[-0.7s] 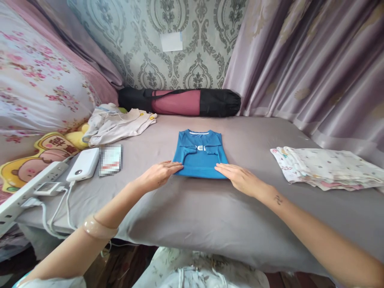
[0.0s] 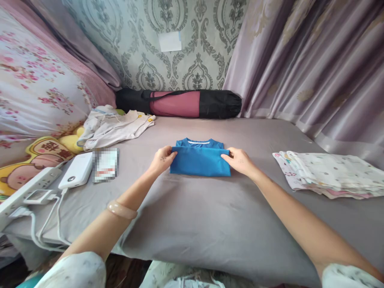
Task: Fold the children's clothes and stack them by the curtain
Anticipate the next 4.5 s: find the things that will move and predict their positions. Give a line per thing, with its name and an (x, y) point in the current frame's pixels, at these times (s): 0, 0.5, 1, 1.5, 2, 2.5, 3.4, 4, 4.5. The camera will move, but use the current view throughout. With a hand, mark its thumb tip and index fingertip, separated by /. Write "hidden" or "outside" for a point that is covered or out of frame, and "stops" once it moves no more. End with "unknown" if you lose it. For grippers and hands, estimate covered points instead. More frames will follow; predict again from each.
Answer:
blue children's shirt: (200, 159) (201, 152) stops
left hand: (176, 152)/(175, 156) (179, 141)/(179, 141) (179, 140)/(179, 141) (180, 140)/(178, 143) (199, 148)/(195, 140) (198, 150)/(194, 142) (187, 149)/(181, 142) (184, 149)/(184, 143) (180, 148)/(182, 142)
right hand: (222, 155)/(223, 156) (222, 142)/(222, 143) (220, 141)/(222, 143) (221, 142)/(224, 143) (201, 149)/(201, 142) (201, 149)/(202, 142) (214, 147)/(219, 142) (196, 150)/(201, 142) (189, 147)/(193, 140)

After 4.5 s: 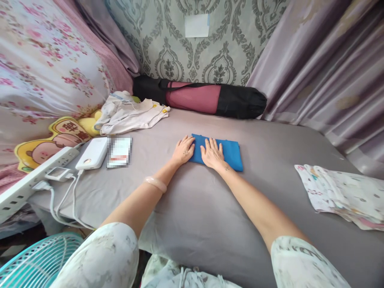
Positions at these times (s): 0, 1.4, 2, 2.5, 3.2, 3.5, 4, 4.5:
left hand: (194, 145)/(196, 139) (183, 140)/(186, 134) (179, 134)/(185, 134) (189, 137)/(191, 133) (198, 146)/(198, 139) (201, 148)/(198, 139) (203, 151)/(198, 140) (204, 149)/(199, 140)
right hand: (202, 145)/(207, 139) (190, 142)/(193, 136) (183, 148)/(188, 140) (193, 143)/(193, 136) (202, 144)/(206, 138) (210, 146)/(216, 139) (219, 146)/(224, 139) (225, 147)/(228, 141)

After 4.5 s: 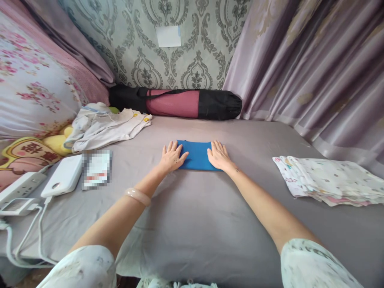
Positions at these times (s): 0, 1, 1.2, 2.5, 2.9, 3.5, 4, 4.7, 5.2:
blue children's shirt: (198, 155) (199, 157) (199, 157) (201, 130) (200, 148) (198, 153) stops
left hand: (188, 154)/(183, 146) (185, 146)/(186, 145) (185, 147)/(185, 143) (180, 123)/(182, 120) (173, 147)/(181, 146) (178, 155)/(183, 154) (198, 162)/(194, 148) (196, 151)/(196, 144) (196, 147)/(197, 141)
right hand: (208, 150)/(212, 143) (215, 148)/(213, 145) (215, 149)/(213, 144) (224, 127)/(218, 124) (226, 151)/(217, 151) (219, 155)/(212, 156) (199, 156)/(201, 147) (198, 152)/(198, 144) (200, 148)/(199, 141)

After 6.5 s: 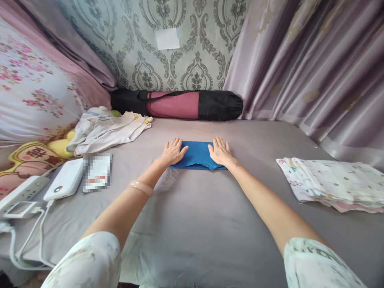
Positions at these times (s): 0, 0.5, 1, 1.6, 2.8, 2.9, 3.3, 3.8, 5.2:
left hand: (188, 147)/(183, 140) (188, 151)/(181, 144) (195, 161)/(183, 148) (191, 157)/(187, 149) (193, 152)/(191, 143) (193, 152)/(191, 144) (192, 150)/(187, 142) (190, 153)/(184, 144) (180, 152)/(173, 153)
right hand: (209, 146)/(213, 140) (208, 150)/(213, 143) (201, 157)/(210, 148) (195, 156)/(197, 148) (197, 152)/(197, 145) (197, 152)/(197, 145) (206, 149)/(209, 141) (208, 151)/(212, 144) (223, 151)/(225, 154)

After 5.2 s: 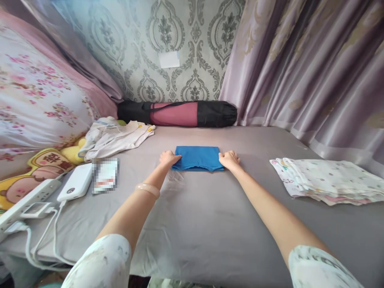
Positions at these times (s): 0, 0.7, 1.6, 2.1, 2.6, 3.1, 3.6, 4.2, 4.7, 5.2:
blue children's shirt: (198, 158) (199, 158) (195, 158) (229, 160) (305, 165) (335, 170) (327, 170) (318, 175) stops
left hand: (181, 156)/(175, 157) (182, 155)/(179, 153) (181, 150)/(179, 151) (217, 149)/(213, 151) (287, 154)/(285, 158) (314, 164)/(313, 167) (303, 167)/(304, 170) (331, 183)/(311, 166) (320, 187)/(299, 167) (212, 159)/(214, 160)
right hand: (221, 153)/(223, 157) (216, 154)/(218, 158) (217, 156)/(220, 157) (258, 154)/(259, 157) (350, 156)/(354, 162) outside outside (337, 163)/(336, 160) (339, 172)/(344, 168) (265, 157)/(259, 155)

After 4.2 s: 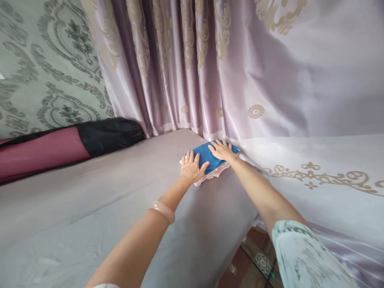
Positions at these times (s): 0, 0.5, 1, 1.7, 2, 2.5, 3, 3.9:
pale pinkish-white children's garment: outside outside outside outside outside outside outside (80, 189)
left hand: (208, 163)/(199, 154) (205, 168)/(194, 157) (113, 193)/(120, 191) outside unknown
right hand: (210, 146)/(211, 142) (213, 151)/(215, 146) (170, 161)/(167, 161) (87, 211)/(89, 214) (86, 212)/(88, 215) (85, 212)/(88, 215) (85, 213)/(87, 215) (80, 200)/(84, 199)

